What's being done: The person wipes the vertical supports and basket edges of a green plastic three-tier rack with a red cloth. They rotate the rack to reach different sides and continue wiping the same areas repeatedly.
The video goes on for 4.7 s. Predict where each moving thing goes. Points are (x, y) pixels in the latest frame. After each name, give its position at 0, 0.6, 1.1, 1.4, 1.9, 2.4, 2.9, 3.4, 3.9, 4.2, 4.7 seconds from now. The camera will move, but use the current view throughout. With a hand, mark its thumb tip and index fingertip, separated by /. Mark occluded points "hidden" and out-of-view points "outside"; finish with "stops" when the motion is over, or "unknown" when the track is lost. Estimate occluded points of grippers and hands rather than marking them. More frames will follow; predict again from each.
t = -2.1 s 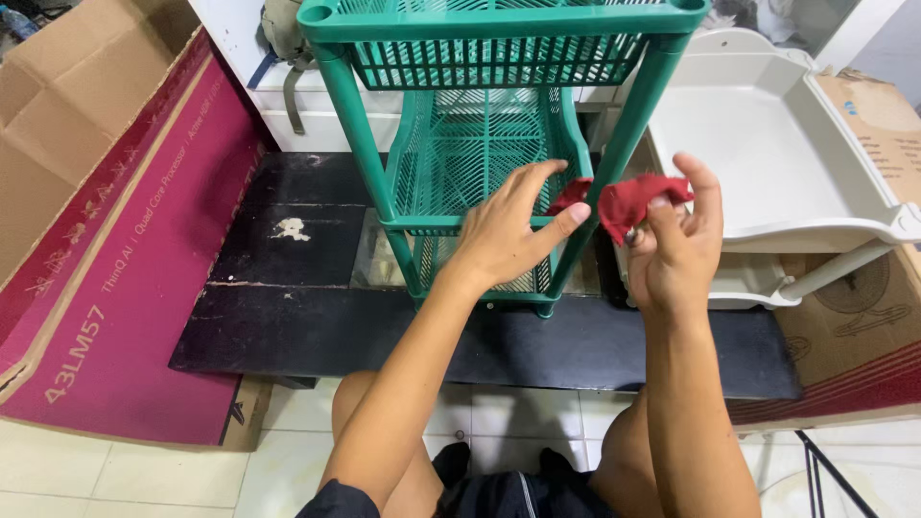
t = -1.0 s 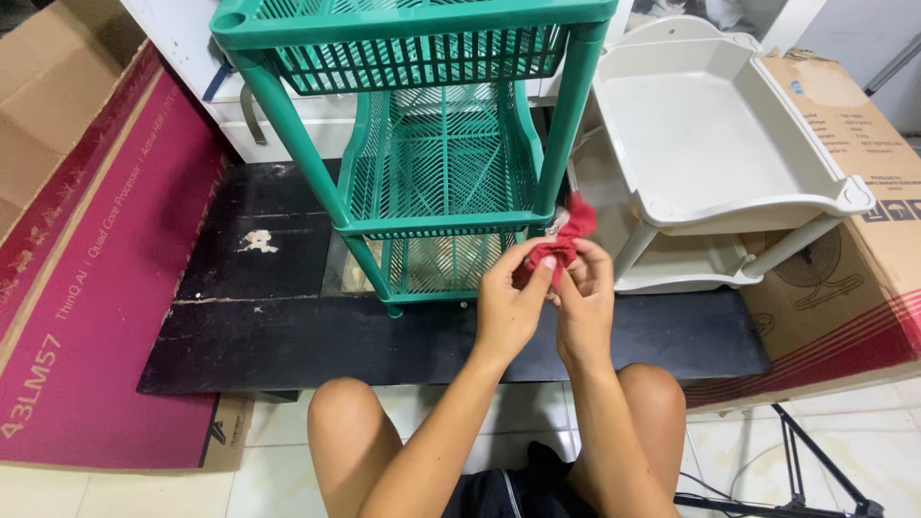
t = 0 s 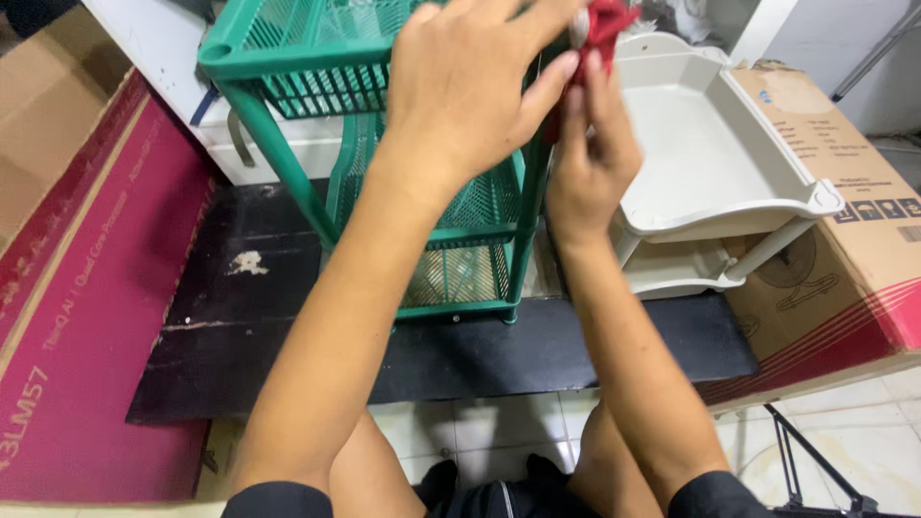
red cloth: (602, 32) (552, 206) (580, 105) (537, 158) (532, 246) (560, 149) (529, 203) (563, 161) (582, 97) (561, 187) (535, 142)
green plastic three-tier rack: (424, 158) (438, 167) (445, 168) (439, 163) (430, 155) (436, 160) (430, 150) (423, 152) stops
left hand: (574, 69)/outside (578, 63)/(561, 5) (597, 66)/(561, 21) unknown
right hand: (576, 100)/(594, 60) (527, 226)/(554, 197) (567, 108)/(578, 75) (532, 163)/(567, 123) (540, 252)/(531, 238) (569, 149)/(554, 125) (538, 238)/(552, 211) (539, 170)/(575, 134) (549, 112)/(562, 80) (539, 195)/(540, 169) (521, 137)/(561, 98)

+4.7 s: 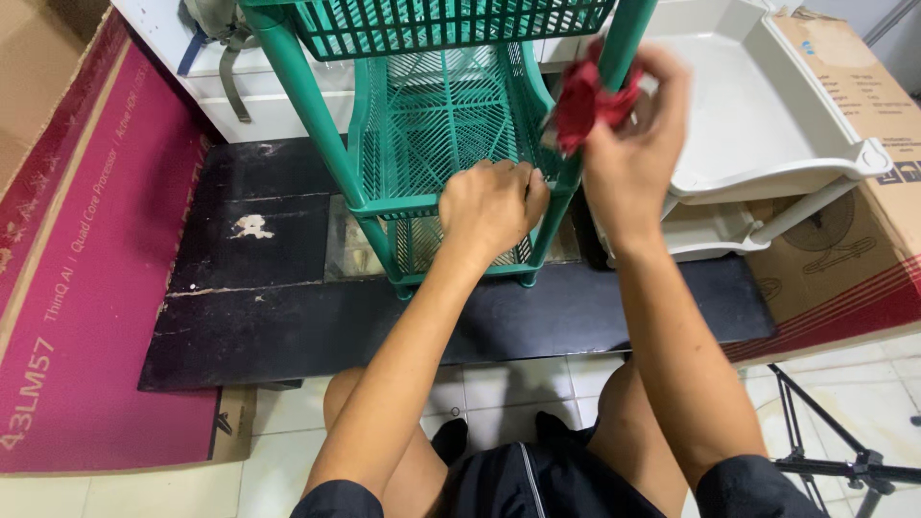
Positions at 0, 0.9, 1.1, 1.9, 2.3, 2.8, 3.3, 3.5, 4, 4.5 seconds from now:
red cloth: (587, 101) (530, 243) (518, 272) (569, 184) (585, 77) (563, 200) (538, 264) (568, 195) (631, 69) (546, 234)
green plastic three-tier rack: (446, 118) (457, 137) (456, 136) (449, 130) (454, 127) (450, 131) (453, 124) (457, 129) stops
left hand: (540, 172)/(520, 189) (513, 173)/(515, 169) stops
right hand: (572, 95)/(624, 50) (537, 243)/(537, 228) (525, 269)/(526, 257) (593, 159)/(615, 115) (624, 38)/(645, 25) (548, 217)/(564, 199) (534, 256)/(544, 248) (556, 197)/(585, 170) (616, 59)/(616, 52) (547, 237)/(553, 211)

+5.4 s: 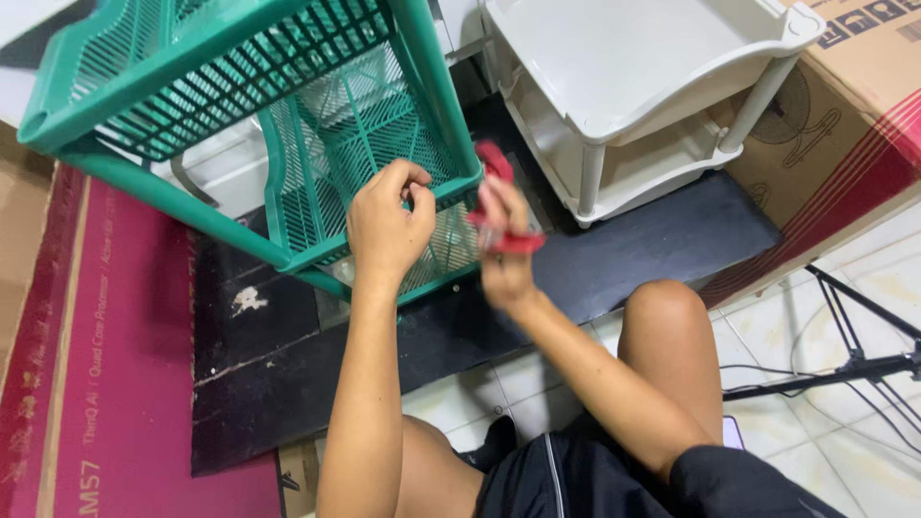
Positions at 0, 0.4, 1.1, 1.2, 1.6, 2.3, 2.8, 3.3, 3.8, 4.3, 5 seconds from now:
red cloth: (498, 209) (491, 241) (471, 226) (477, 235) (480, 223) (492, 231) (500, 195) (495, 223) (476, 213) (482, 238) (476, 223)
green plastic three-tier rack: (345, 144) (350, 147) (333, 148) (331, 140) (314, 141) (315, 130) (324, 135) (330, 135) stops
left hand: (417, 185)/(421, 179) (416, 187)/(421, 180) (418, 184)/(416, 191) (420, 186)/(418, 190) (423, 192)/(418, 190) stops
right hand: (482, 230)/(487, 187) (482, 248)/(495, 228) (481, 213)/(483, 185) (484, 219)/(488, 199) (488, 230)/(499, 209) (484, 247)/(485, 206) (499, 188)/(505, 168) (494, 218)/(494, 186) (479, 214)/(497, 187) (497, 245)/(492, 219) (476, 226)/(469, 205)

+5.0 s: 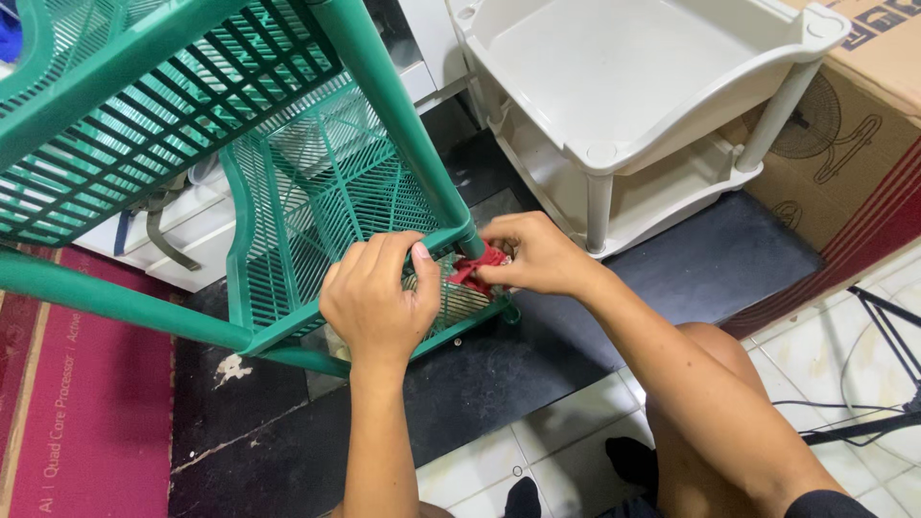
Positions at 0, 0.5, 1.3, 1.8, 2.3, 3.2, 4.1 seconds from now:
red cloth: (478, 269) (481, 274) (469, 270) (469, 279) (474, 275) (473, 298) (477, 288)
green plastic three-tier rack: (309, 194) (314, 199) (329, 196) (332, 196) (350, 194) (362, 187) (344, 188)
left hand: (421, 245)/(419, 241) (416, 245)/(417, 242) (417, 248)/(417, 244) (412, 252)/(412, 248) (415, 232)/(407, 260) (409, 239)/(397, 262) (402, 234)/(391, 260)
right hand: (478, 273)/(468, 249) (481, 283)/(480, 244) (476, 272)/(477, 263) (473, 296)/(472, 255) (474, 287)/(487, 269) (474, 313)/(465, 294) (481, 301)/(475, 277)

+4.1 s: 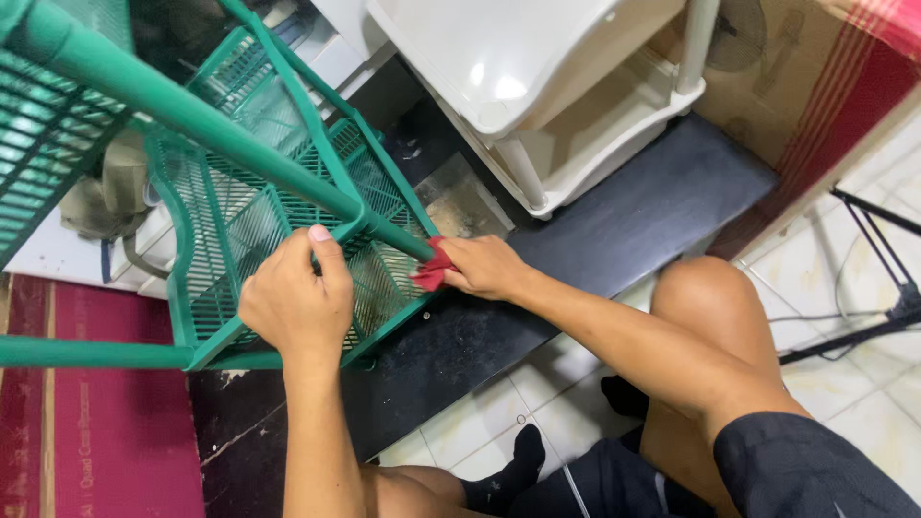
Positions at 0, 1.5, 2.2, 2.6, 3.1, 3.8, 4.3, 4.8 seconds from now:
red cloth: (435, 265) (463, 241) (422, 178) (438, 218) (452, 249) (435, 188) (460, 277) (462, 272)
green plastic three-tier rack: (252, 194) (193, 227) (213, 239) (207, 236) (209, 239) (208, 253) (217, 261) (234, 242)
left hand: (322, 229)/(322, 255) (328, 226)/(329, 249) (329, 220)/(330, 240) (329, 230)/(321, 241) (327, 230)/(321, 244) (328, 237)/(325, 251) (329, 213)/(316, 192) (370, 200)/(349, 200)
right hand: (439, 277)/(431, 254) (464, 252)/(456, 249) (382, 200)/(391, 198) (421, 251)/(437, 237) (453, 258)/(462, 261) (402, 220)/(407, 209) (477, 288)/(450, 276) (474, 273)/(458, 256)

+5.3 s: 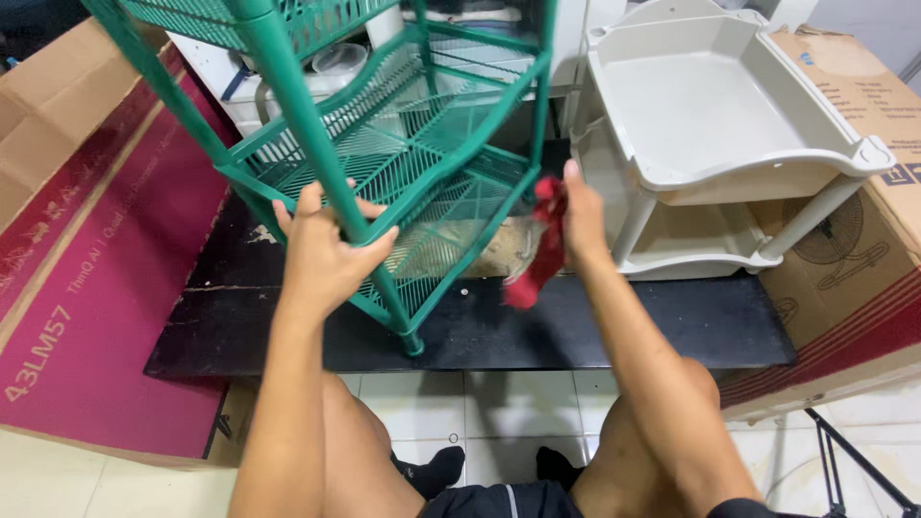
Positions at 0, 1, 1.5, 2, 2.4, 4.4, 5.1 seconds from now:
red cloth: (541, 245) (593, 222) (533, 253) (468, 261) hidden hidden outside
green plastic three-tier rack: (396, 137) (433, 133) (415, 119) (415, 119) (415, 119) (420, 110) (418, 124)
left hand: (394, 237)/(379, 219) (309, 192)/(286, 145) (400, 243)/(387, 227) (431, 248)/(475, 244) (442, 253)/(472, 239) (257, 142)/(272, 142) (262, 144)/(276, 145)
right hand: (572, 178)/(552, 203) (598, 170)/(607, 160) (564, 218)/(553, 214) (464, 278)/(457, 252) (487, 265)/(493, 236) unknown

